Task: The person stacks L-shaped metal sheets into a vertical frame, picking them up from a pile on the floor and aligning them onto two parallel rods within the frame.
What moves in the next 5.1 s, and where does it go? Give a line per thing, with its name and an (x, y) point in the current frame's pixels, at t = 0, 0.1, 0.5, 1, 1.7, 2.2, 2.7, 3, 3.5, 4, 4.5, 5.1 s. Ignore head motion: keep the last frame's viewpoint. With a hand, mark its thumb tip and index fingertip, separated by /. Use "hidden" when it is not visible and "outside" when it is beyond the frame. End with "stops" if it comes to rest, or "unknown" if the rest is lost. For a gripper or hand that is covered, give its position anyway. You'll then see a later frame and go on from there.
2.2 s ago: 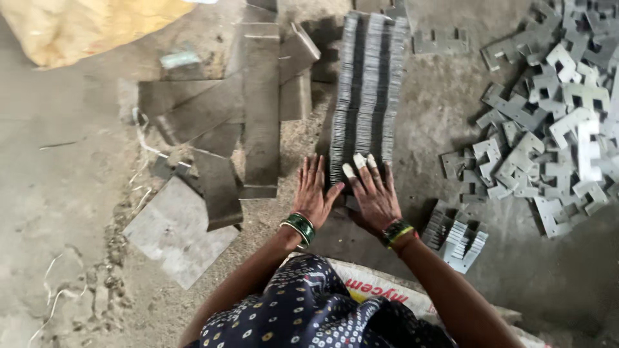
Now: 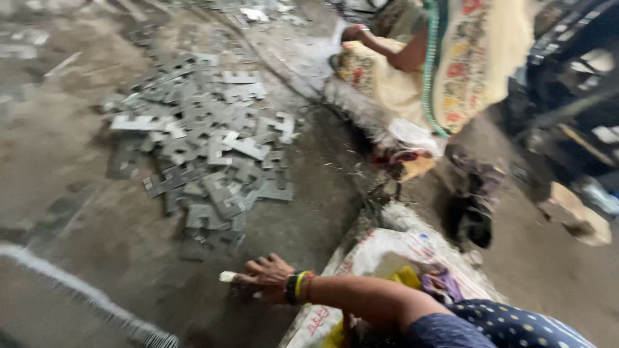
long metal strip with bent ends: hidden hidden (73, 317) (80, 328) (41, 335) stops
small stack of E-shaped plates: (246, 288) (245, 288) (166, 304) outside outside stops
two-pronged hooked wire rod: hidden hidden hidden hidden hidden (344, 166) (361, 169) (342, 177) (306, 112) (266, 132) (242, 67) (224, 128)
right hand: (261, 294)/(235, 278) (263, 291)/(242, 278) (190, 315)/(160, 281) (46, 295)/outside (317, 200)/(303, 183) (360, 204)/(364, 192) (369, 212)/(374, 195) (344, 207)/(349, 191) (311, 146)/(316, 134) (277, 160)/(279, 147) (224, 96)/(234, 83) (263, 168)/(261, 150)

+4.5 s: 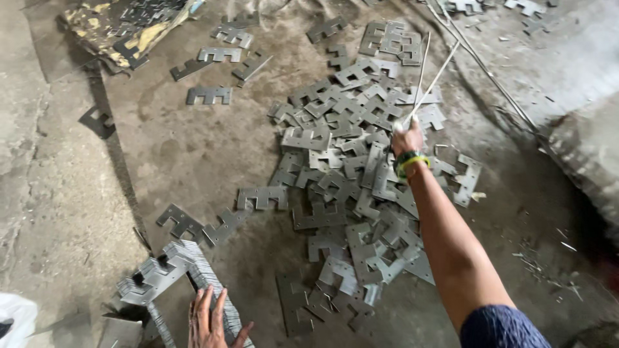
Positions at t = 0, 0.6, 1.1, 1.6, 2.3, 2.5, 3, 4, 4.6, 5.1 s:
two-pronged hooked wire rod: (428, 79) (383, 160) (278, 39) (257, 49) (255, 86) (217, 88) (367, 171) (339, 218) (380, 142) (383, 169)
right hand: (395, 120)/(413, 103) (417, 230)/(421, 202) (279, 80)/(292, 64) (262, 92)/(266, 84) (283, 126)/(290, 110) (229, 126)/(240, 115) (427, 223)/(419, 199) (420, 250)/(409, 235) (413, 186)/(416, 170) (284, 97)/(287, 90)

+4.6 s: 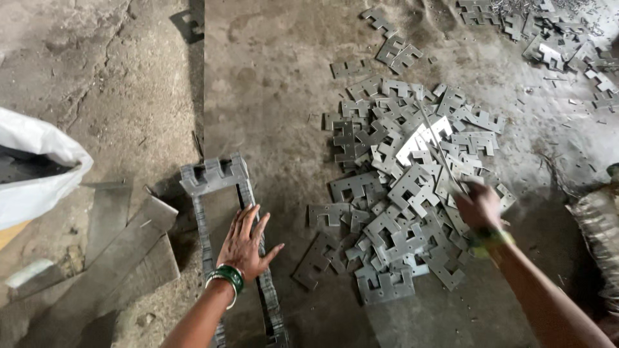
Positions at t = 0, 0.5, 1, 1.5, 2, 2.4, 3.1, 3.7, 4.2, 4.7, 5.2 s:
two-pronged hooked wire rod: (435, 145) (431, 172) (426, 200) (421, 229) (467, 188) (502, 155) (514, 241) (526, 327) stops
left hand: (280, 245)/(266, 210) (277, 245)/(263, 211) (276, 243)/(264, 209) (271, 337)/(258, 297) outside/(253, 324) outside/(250, 328) (281, 347)/(279, 344) outside/(262, 330) outside/(264, 329) outside/(286, 343) (308, 344)/(315, 329)
right hand: (454, 192)/(460, 180) (372, 70)/(376, 66) (437, 185)/(439, 173) (433, 314)/(435, 291) (474, 237)/(485, 221) (484, 202)/(490, 191) (458, 344)/(467, 337) (509, 340)/(527, 332) (489, 339)/(520, 333) (483, 335)/(515, 328) outside/(522, 334)

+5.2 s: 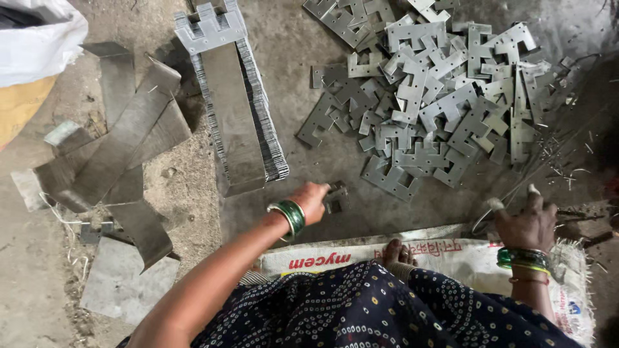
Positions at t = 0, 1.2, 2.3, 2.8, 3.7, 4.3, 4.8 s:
loose bunch of E-shaped plates: (333, 197) (313, 161) (349, 184) (341, 179) (370, 174) (389, 168) (386, 173)
left hand: (316, 201)/(322, 191) (315, 148)/(320, 143) (340, 165)/(353, 174) (335, 167)/(345, 167) (354, 168)/(367, 171) (365, 160)/(380, 160) (349, 151)/(377, 162)
right hand: (489, 204)/(531, 191) (348, 216)/(341, 207) (403, 189)/(388, 176) (387, 190)/(386, 170) (468, 130)/(494, 128) (432, 154)/(443, 147) (519, 97)/(538, 85)

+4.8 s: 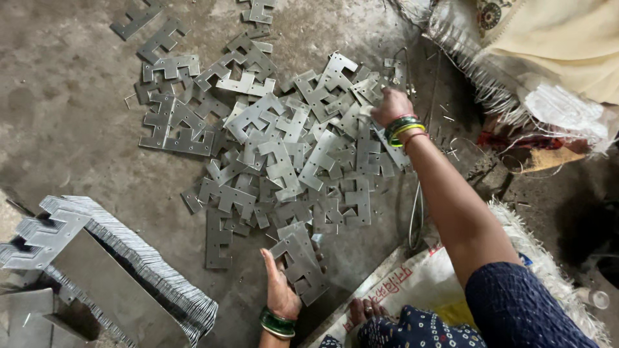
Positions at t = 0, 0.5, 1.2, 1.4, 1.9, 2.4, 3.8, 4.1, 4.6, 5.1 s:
loose bunch of E-shaped plates: (301, 263) (304, 262) (298, 272) (302, 272) (303, 275) (305, 277) (304, 268) (291, 274) (279, 283) (274, 290)
left hand: (262, 251)/(295, 238) (272, 246)/(303, 237) (276, 243)/(307, 245) (281, 248)/(311, 250) (282, 258)/(306, 253) (284, 259)/(310, 256) (275, 251)/(289, 241) (261, 264)/(273, 252) (250, 277)/(271, 264) (242, 283)/(274, 271)
right hand: (373, 109)/(380, 91) (368, 104)/(376, 92) (380, 160)/(382, 146) (394, 152)/(402, 135) (380, 149)/(370, 139) (391, 137)/(373, 136) (334, 182)/(309, 176) (348, 158)/(330, 147) (294, 178)/(303, 151) (295, 149)/(280, 130)

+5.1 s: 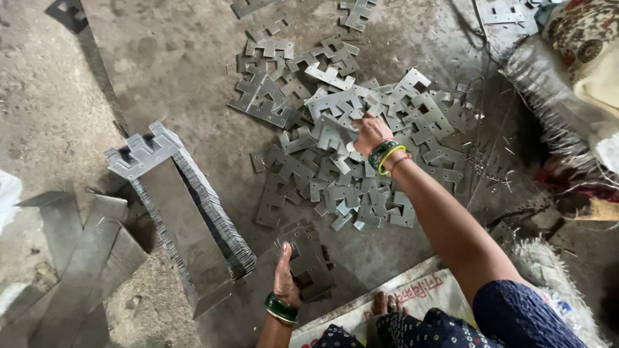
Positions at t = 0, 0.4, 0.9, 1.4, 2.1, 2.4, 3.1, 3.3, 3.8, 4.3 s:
left hand: (283, 244)/(311, 243) (279, 244)/(300, 240) (284, 238)/(305, 235) (286, 233)/(305, 229) (281, 243)/(301, 239) (277, 247)/(295, 242) (295, 247)/(309, 243) (294, 248)/(303, 245) (290, 245)/(313, 241) (287, 250)/(300, 246)
right hand: (358, 141)/(349, 122) (352, 150)/(352, 122) (354, 162)/(338, 148) (347, 187)/(334, 172) (347, 124)/(331, 123) (355, 127)/(334, 125) (352, 115)/(333, 105) (354, 106)/(336, 95) (369, 132)/(367, 116) (354, 138)/(358, 120)

